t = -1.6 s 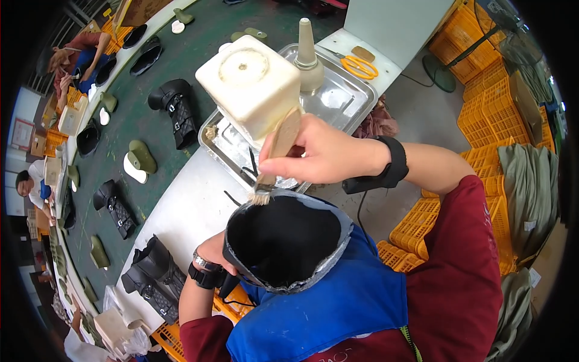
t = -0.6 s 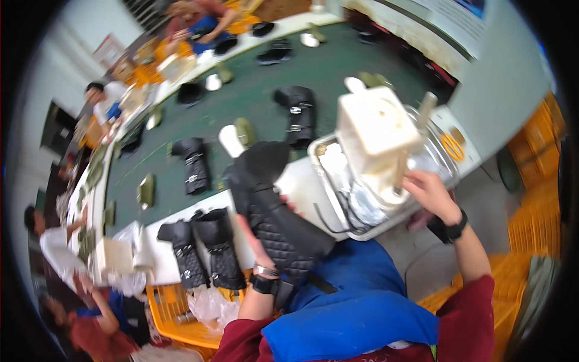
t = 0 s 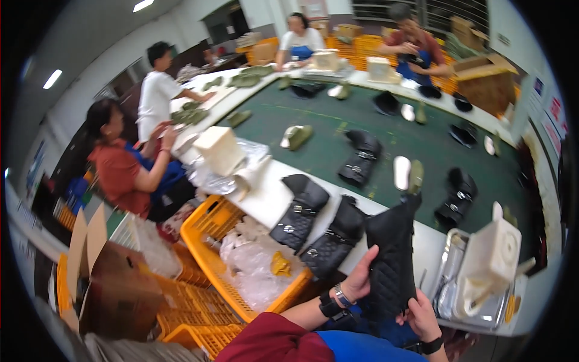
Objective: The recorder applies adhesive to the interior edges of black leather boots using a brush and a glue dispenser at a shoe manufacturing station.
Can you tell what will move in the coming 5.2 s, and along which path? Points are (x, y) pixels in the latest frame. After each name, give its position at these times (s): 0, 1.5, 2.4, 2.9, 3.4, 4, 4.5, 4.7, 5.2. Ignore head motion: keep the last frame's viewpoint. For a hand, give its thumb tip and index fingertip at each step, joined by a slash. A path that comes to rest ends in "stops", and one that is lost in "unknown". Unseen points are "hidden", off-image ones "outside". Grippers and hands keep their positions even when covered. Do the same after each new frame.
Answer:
black leather boot upper with buckles: (391, 258) (302, 193) (263, 119) (270, 118) (264, 129) (284, 135) stops
left hand: (374, 245)/(399, 249) (300, 243)/(294, 226) (259, 142)/(254, 134) (266, 132)/(265, 131) (267, 145)/(265, 134) (281, 154)/(284, 136) (356, 280)/(365, 263) (352, 279)/(364, 262) (349, 284)/(366, 263)
right hand: (408, 299)/(403, 291) (359, 287)/(363, 265) (359, 285)/(362, 262) (359, 293)/(358, 267) (358, 292)/(358, 269) (353, 276)/(354, 252) (356, 275)/(357, 258) (358, 274)/(361, 256) (357, 281)/(364, 256)

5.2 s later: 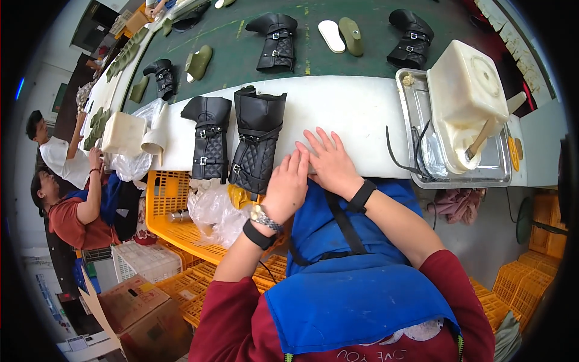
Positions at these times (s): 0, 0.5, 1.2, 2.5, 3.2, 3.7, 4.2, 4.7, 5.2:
left hand: (302, 182)/(305, 150) (260, 122)/(254, 99) (196, 332)/(112, 240) (331, 179)/(318, 129) (323, 170)/(328, 148) (316, 172)/(323, 161) (304, 162)/(306, 167) (299, 166)/(303, 164) (282, 157)/(242, 128)
right hand: (312, 174)/(300, 143) (310, 175)/(298, 144) (313, 174)/(301, 142) (387, 118)/(350, 99) (321, 161)/(312, 122) (318, 162)/(314, 129) (299, 182)/(297, 142) (297, 180)/(295, 137) (309, 190)/(302, 174)

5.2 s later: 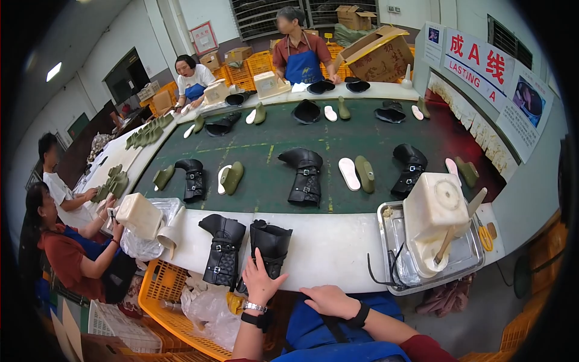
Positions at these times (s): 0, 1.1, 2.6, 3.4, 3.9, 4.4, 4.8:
black leather boot upper with buckles: (267, 253) (275, 253) (280, 260) (282, 260) (284, 260) (282, 260) (288, 260)
left hand: (284, 276)/(254, 249) (278, 277)/(258, 255) (296, 278)/(269, 259) (299, 276)/(269, 255) (300, 276)/(271, 255) (298, 277)/(271, 256) (301, 281)/(277, 258)
right hand: (306, 302)/(301, 290) (310, 296)/(305, 289) (310, 298)/(304, 287) (319, 291)/(308, 280) stops

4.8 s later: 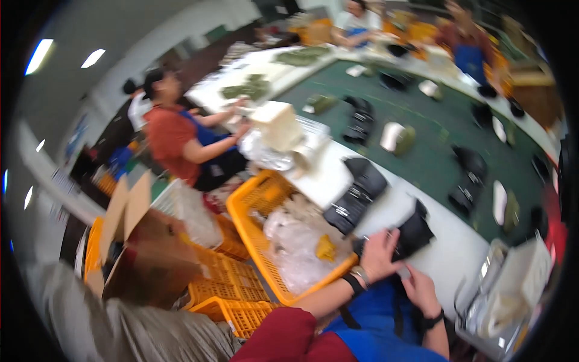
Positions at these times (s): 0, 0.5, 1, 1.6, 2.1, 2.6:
black leather boot upper with buckles: (403, 237) (426, 247) (440, 262) (422, 269) (430, 265) (451, 275)
left hand: (399, 263)/(395, 231) (396, 271)/(392, 244) (412, 290)/(413, 242) (417, 289)/(416, 265) (420, 281)/(413, 243) (448, 278)/(452, 268)
right hand: (404, 283)/(406, 267) (421, 279)/(436, 252) (429, 292)/(439, 268) (414, 308)/(422, 297) (420, 305)/(422, 276) (478, 299)/(476, 288)

